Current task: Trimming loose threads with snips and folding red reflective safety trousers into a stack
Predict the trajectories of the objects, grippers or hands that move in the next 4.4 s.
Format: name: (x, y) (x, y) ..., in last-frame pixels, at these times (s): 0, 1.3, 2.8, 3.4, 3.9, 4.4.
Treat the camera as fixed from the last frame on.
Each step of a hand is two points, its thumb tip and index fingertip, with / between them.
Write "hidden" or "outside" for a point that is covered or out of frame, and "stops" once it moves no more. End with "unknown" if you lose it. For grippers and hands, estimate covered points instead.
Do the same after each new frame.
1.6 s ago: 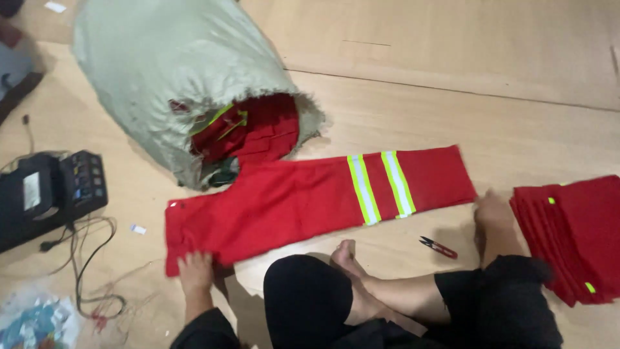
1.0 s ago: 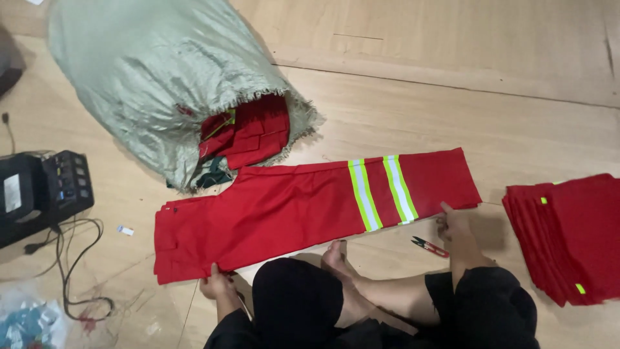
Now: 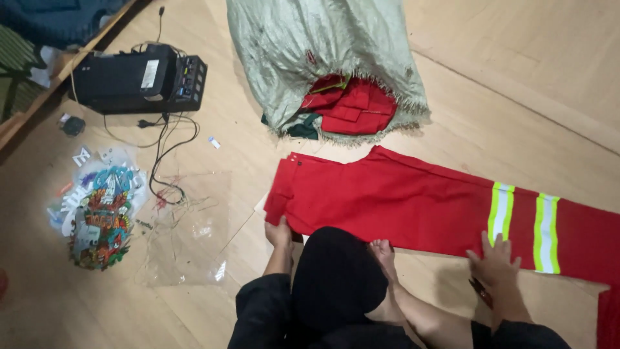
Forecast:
red trousers with reflective stripes: (438, 208) (439, 214) (431, 215) (422, 224) (409, 222) (417, 217)
left hand: (284, 217)/(275, 213) (292, 167)/(294, 164) (278, 223)/(279, 218) (282, 221)/(285, 220) (277, 228)/(271, 221) (284, 233)/(277, 224)
right hand: (466, 252)/(483, 234) (474, 257)/(493, 241) (380, 208)/(389, 205) (292, 229)/(295, 227) (281, 225)/(280, 226) (289, 191)/(284, 190)

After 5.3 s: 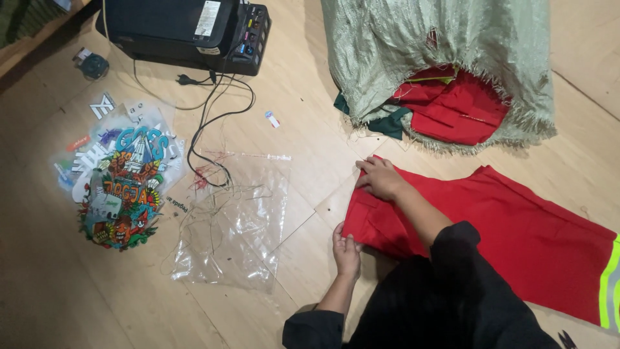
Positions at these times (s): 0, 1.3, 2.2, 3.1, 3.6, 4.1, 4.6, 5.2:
red trousers with reflective stripes: (541, 250) (541, 249) (545, 249) (544, 252) (524, 242) (498, 236) (523, 239) (528, 246)
left hand: (349, 235)/(342, 223) (360, 235)/(345, 223) (357, 233)/(345, 222) (360, 216)/(351, 215) (343, 205)/(330, 210) (400, 214)/(393, 189) (396, 203)/(394, 183) (468, 220)/(486, 191)
right hand: (366, 188)/(357, 185) (365, 186)/(366, 188) (345, 191)/(333, 176) (488, 209)/(487, 208) (475, 272)/(484, 251) (480, 227)/(494, 205) outside outside

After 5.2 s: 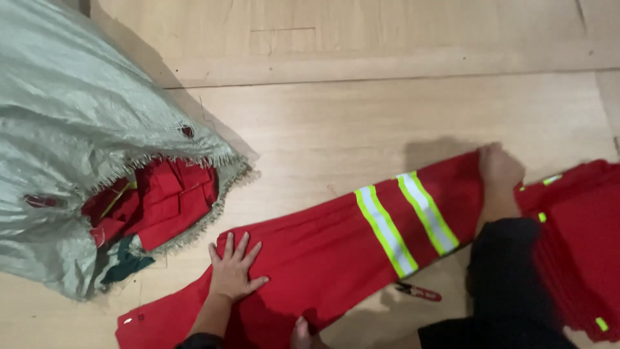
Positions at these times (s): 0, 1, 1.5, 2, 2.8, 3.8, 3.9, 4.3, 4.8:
red trousers with reflective stripes: (325, 257) (322, 265) (321, 259) (329, 263) (333, 264) (331, 267) stops
left hand: (269, 280)/(260, 243) (271, 280)/(264, 244) (232, 257)/(227, 239) (243, 259)/(234, 249) (267, 270)/(262, 266) (249, 267)/(246, 264) (248, 267)/(249, 269) (257, 271)/(252, 266) (258, 273)/(248, 255)
right hand: (485, 146)/(493, 155) (464, 238)/(468, 231) unknown

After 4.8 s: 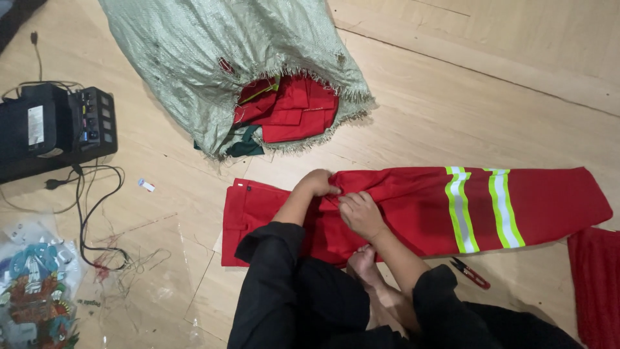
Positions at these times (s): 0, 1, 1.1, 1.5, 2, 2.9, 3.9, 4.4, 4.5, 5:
red trousers with reflective stripes: (405, 211) (393, 207) (393, 206) (399, 207) (404, 209) (410, 202) (406, 200) (387, 180) stops
left hand: (339, 193)/(333, 177) (336, 174)/(328, 166) (344, 178)/(336, 170) (337, 176)/(328, 181) (315, 170)/(308, 174) (378, 212)/(383, 188) (375, 220)/(387, 185) (352, 205)/(358, 171) stops
right hand: (339, 208)/(344, 208) (449, 163)/(460, 162) (466, 166)/(478, 168) (489, 160)/(503, 172) (507, 177)/(498, 161) (398, 186)/(407, 182) (583, 156)/(588, 169) (573, 143)/(567, 157) (575, 149)/(573, 163) (565, 157)/(570, 175)

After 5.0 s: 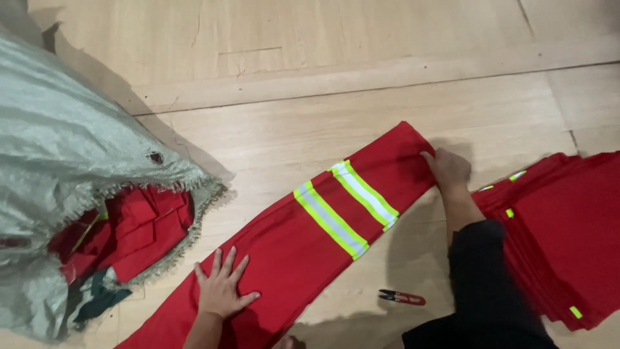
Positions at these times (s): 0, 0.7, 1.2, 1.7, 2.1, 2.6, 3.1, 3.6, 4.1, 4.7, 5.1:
red trousers with reflective stripes: (283, 252) (271, 267) (265, 285) (276, 270) (284, 268) (296, 280) (263, 265) (280, 266) (278, 274) (279, 274) (283, 270)
left hand: (259, 297)/(247, 259) (229, 334)/(215, 305) outside outside (204, 296)/(195, 281) (194, 341)/(201, 308) outside outside outside/(149, 346) (201, 335)/(174, 324) (304, 280)/(281, 244)
right hand: (422, 152)/(437, 163) (297, 232)/(301, 202) (301, 241)/(309, 207) (382, 243)/(374, 227) (336, 188)/(320, 177) (388, 191)/(385, 187) (443, 157)/(440, 158) (433, 220)/(432, 195) (278, 300)/(279, 265) (399, 194)/(421, 180) (304, 225)/(307, 195)

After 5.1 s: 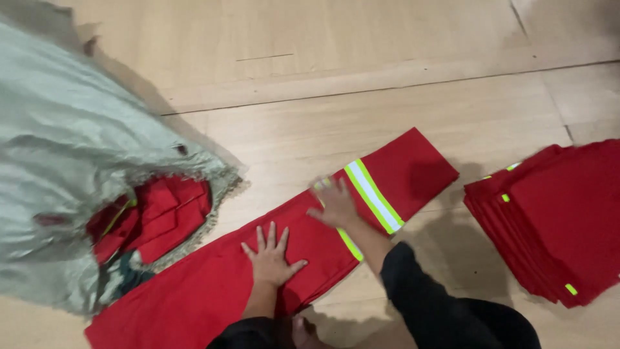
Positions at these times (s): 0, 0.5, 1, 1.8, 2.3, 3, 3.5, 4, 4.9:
right hand: (309, 211)/(312, 184) (422, 131)/(428, 125) (413, 127)/(413, 130) (413, 133)/(411, 136) (402, 133)/(405, 134) (426, 126)/(422, 129) (414, 135)/(409, 137) (460, 129)/(467, 129) (432, 158)/(445, 168)

